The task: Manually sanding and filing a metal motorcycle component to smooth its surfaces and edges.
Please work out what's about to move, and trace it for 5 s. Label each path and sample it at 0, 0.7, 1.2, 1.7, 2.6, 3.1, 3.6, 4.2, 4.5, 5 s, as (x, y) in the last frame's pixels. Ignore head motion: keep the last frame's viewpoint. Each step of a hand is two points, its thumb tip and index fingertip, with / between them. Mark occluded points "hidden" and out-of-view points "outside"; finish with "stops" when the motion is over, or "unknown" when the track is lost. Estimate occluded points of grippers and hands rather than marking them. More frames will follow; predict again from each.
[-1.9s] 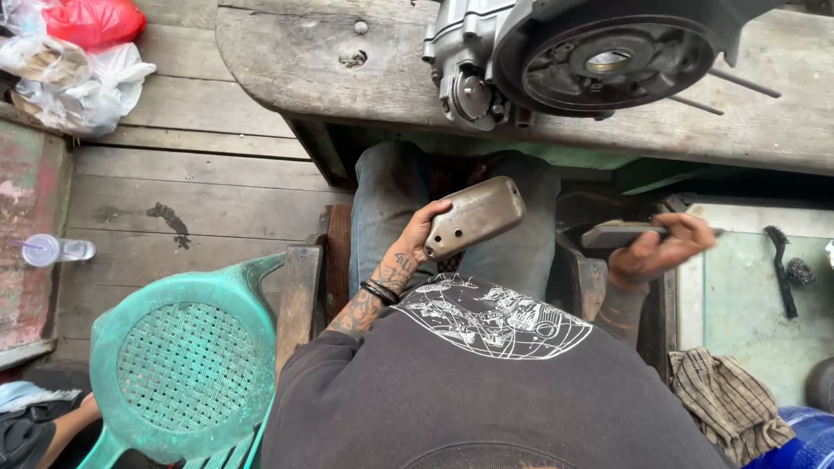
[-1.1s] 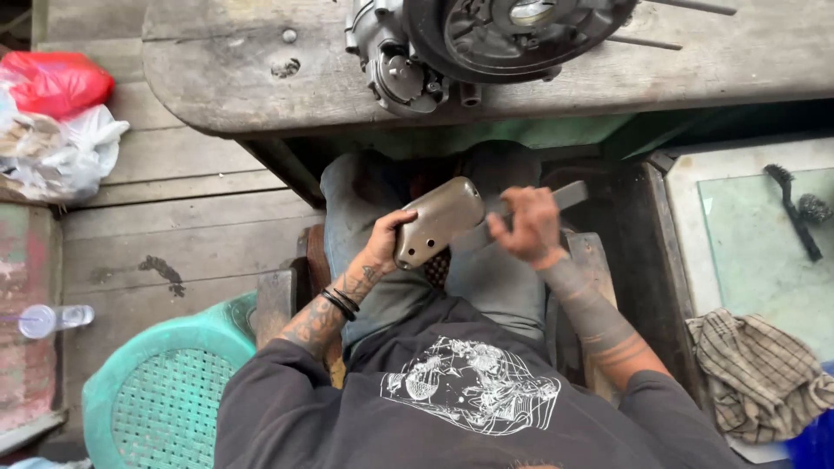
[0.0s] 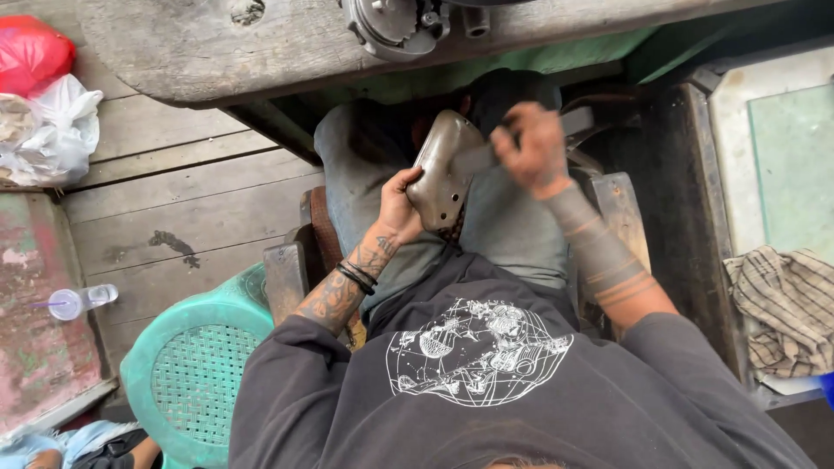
metal cover with holes: (446, 169) (440, 173) (439, 175) (445, 181) (450, 188) (444, 180) (437, 181) (442, 179) stops
long gray wire brush: (524, 141) (527, 139) (499, 172) (520, 156) (539, 153) (509, 169) (526, 147) (501, 177) (501, 180) (543, 145)
left hand: (423, 168)/(434, 171) (422, 162)/(435, 165) (415, 166)/(432, 170) (417, 172)/(437, 174) (425, 177)/(439, 183) (420, 176)/(433, 178) (413, 175)/(429, 177) (419, 175)/(436, 177) (423, 180)/(433, 184) (441, 201)/(448, 198)
right hand: (497, 132)/(508, 118) (506, 122)/(521, 111) (465, 169)/(475, 155) (491, 142)/(501, 129) (504, 141)/(518, 127) (478, 163)/(491, 145) (506, 128)/(518, 119) (474, 176)/(482, 158) (475, 177)/(483, 160) (520, 122)/(531, 126)

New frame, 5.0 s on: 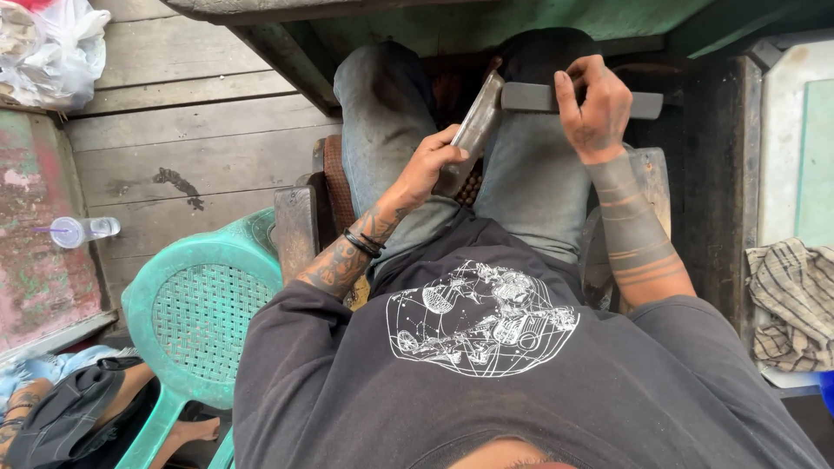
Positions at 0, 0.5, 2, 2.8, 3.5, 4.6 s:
metal cover with holes: (473, 130) (480, 135) (476, 147) (474, 141) stops
long gray wire brush: (581, 100) (557, 126) (574, 106) (561, 114) stops
left hand: (464, 153)/(471, 150) (473, 165)/(493, 152) (469, 170)/(480, 167) (469, 175)/(485, 145) (468, 174)/(481, 154) (467, 169)/(483, 154)
right hand: (560, 72)/(570, 79) (537, 106)/(540, 108) (562, 73)/(565, 90) (547, 85)/(550, 84) (550, 81)/(549, 85) (548, 88)/(546, 94)

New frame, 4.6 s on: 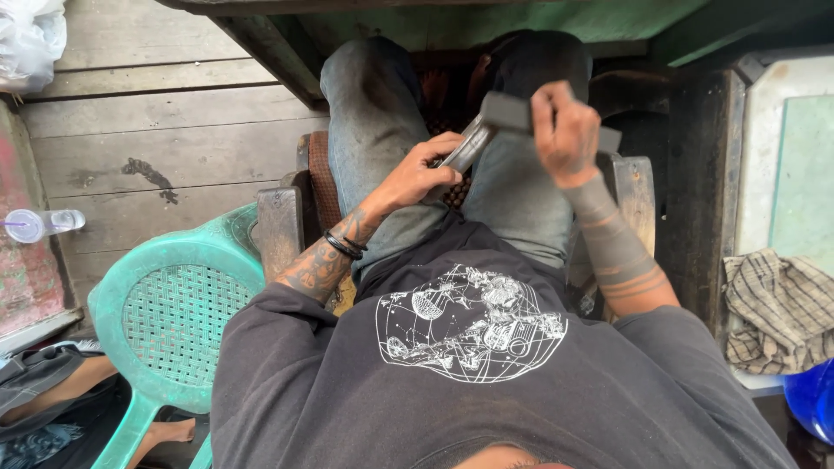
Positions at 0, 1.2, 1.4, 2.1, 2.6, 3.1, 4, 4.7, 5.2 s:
metal cover with holes: (469, 146) (464, 140) (462, 141) (464, 136) (463, 135) (464, 137) (464, 134) (463, 134) (460, 126)
long gray wire brush: (550, 125) (530, 145) (549, 128) (548, 130) (545, 131) (538, 137) (550, 126) (541, 128) (510, 152)
left hand: (459, 176)/(475, 159) (455, 174)/(474, 148) (451, 166)/(469, 156) (460, 166)/(476, 144) (464, 171)/(475, 139) (463, 169)/(473, 135) (463, 166)/(474, 153) (466, 172)/(474, 140) (466, 173)/(470, 126)
right hand: (542, 95)/(539, 100) (510, 121)/(511, 123) (538, 100)/(536, 105) (536, 100)/(535, 106) (529, 101)/(533, 108) (519, 109)/(521, 115) (534, 95)/(535, 105) (529, 95)/(525, 103) (503, 120)/(494, 126)

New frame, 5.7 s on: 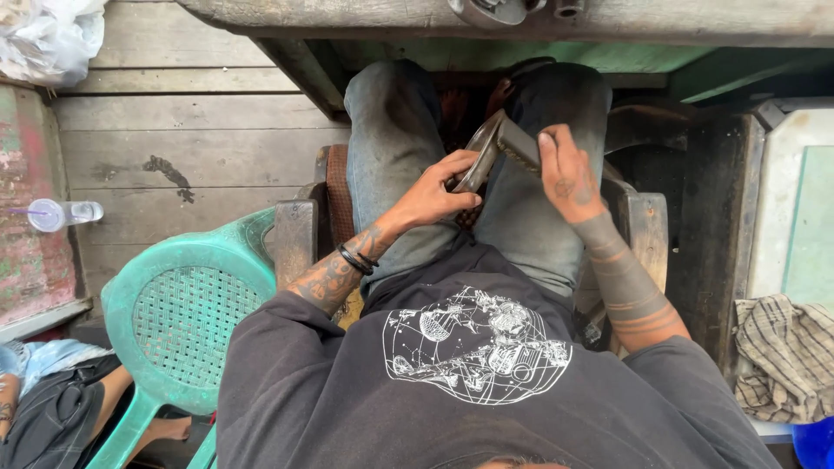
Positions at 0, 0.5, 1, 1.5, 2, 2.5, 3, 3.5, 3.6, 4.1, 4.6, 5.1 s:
metal cover with holes: (481, 160) (478, 161) (479, 163) (479, 160) (477, 165) (479, 164) (477, 167) (477, 163) (476, 167) (479, 168) (480, 180) (476, 168)
long gray wire brush: (547, 167) (529, 189) (551, 177) (534, 191) (549, 181) (536, 193) (550, 183) (527, 198) (549, 176) (524, 192) (548, 174) (517, 193)
left hand: (481, 203)/(491, 158) (478, 201)/(490, 160) (477, 202)/(490, 161) (474, 203)/(489, 163) (474, 205)/(488, 164) (471, 207)/(489, 166) (471, 206)/(489, 168) (469, 204)/(488, 168) (468, 204)/(488, 165) (472, 209)/(490, 175) (475, 215)/(493, 176) (468, 210)/(481, 189)
right hand: (542, 136)/(537, 135) (522, 161)/(513, 161) (536, 144)/(533, 144) (522, 158)/(515, 158) (537, 146)/(534, 147) (526, 160)/(518, 163) (537, 148)/(534, 150) (516, 169)/(506, 167) (540, 145)/(532, 144) (516, 165)/(507, 163) (539, 141)/(528, 143) (513, 164)/(498, 166)

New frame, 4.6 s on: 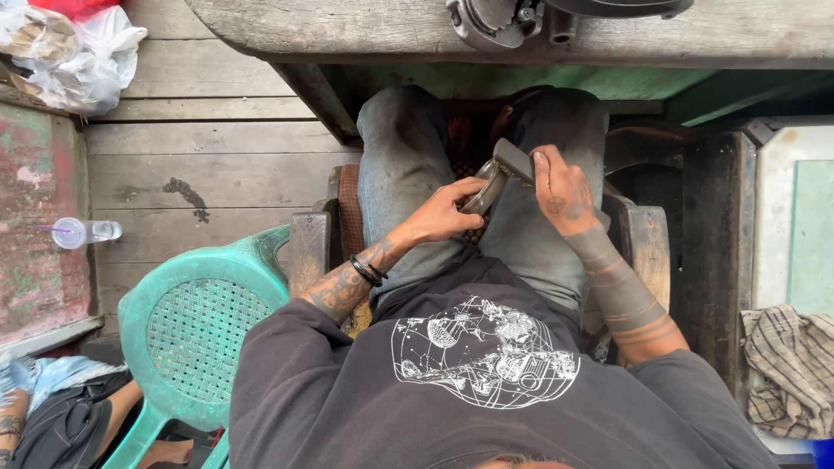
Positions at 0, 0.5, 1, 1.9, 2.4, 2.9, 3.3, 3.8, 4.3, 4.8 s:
metal cover with holes: (485, 191) (482, 181) (481, 187) (485, 178) (485, 183) (485, 173) (469, 154) (452, 143) (433, 130) (435, 138)
long gray wire brush: (550, 186) (521, 204) (539, 186) (520, 205) (553, 177) (626, 165) (689, 279) (739, 342) (763, 350) (799, 348)
left hand: (480, 225)/(498, 189) (474, 221)/(487, 201) (475, 220)/(493, 188) (474, 216)/(492, 189) (477, 218)/(491, 191) (464, 209)/(481, 183) (433, 173)/(467, 150) (409, 159)/(448, 134) (387, 148)/(426, 121) (391, 147)/(434, 129)
right hand: (540, 155)/(530, 157) (516, 177)/(503, 179) (532, 154)/(523, 158) (512, 180)/(502, 184) (537, 154)/(536, 154) (642, 146)/(609, 149) (762, 288)/(712, 252) (716, 297)/(728, 298) (709, 320)/(686, 323) (709, 330)/(684, 323)

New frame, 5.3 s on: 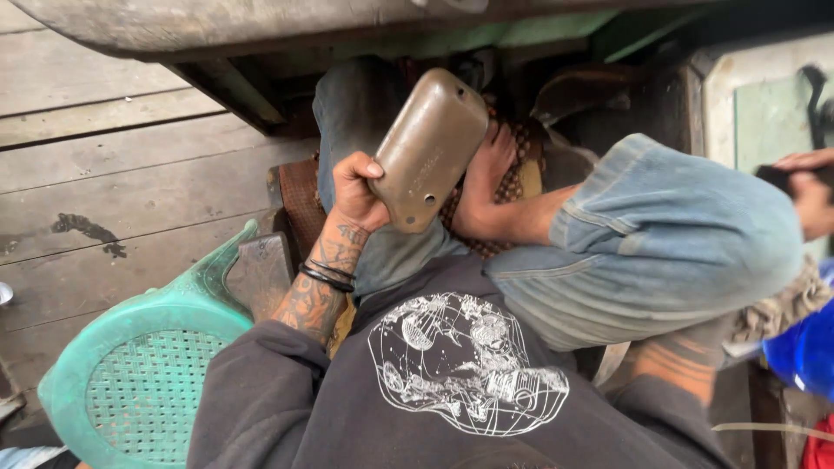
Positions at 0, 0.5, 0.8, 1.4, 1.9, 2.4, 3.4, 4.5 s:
metal cover with holes: (427, 150) (440, 140) (439, 138) (456, 154) (453, 155) (442, 152) (433, 144) (421, 131)
long gray wire brush: (801, 180) (581, 150) (501, 135) (510, 141) (523, 138) (529, 90) (493, 111) (472, 141)
left hand: (373, 172)/(414, 144) (401, 138)/(437, 138) (402, 155)/(432, 150) (413, 160)/(445, 159) (417, 153)/(449, 159) (409, 147)/(443, 148) (400, 142)/(424, 141) (387, 131)/(413, 130)
right hand: (537, 160)/(542, 151) (553, 191)/(584, 133) (487, 161)/(513, 113) (495, 175)/(519, 120) (504, 160)/(529, 91) (509, 118)/(546, 85) (482, 129)/(507, 90) (476, 138)/(502, 122)

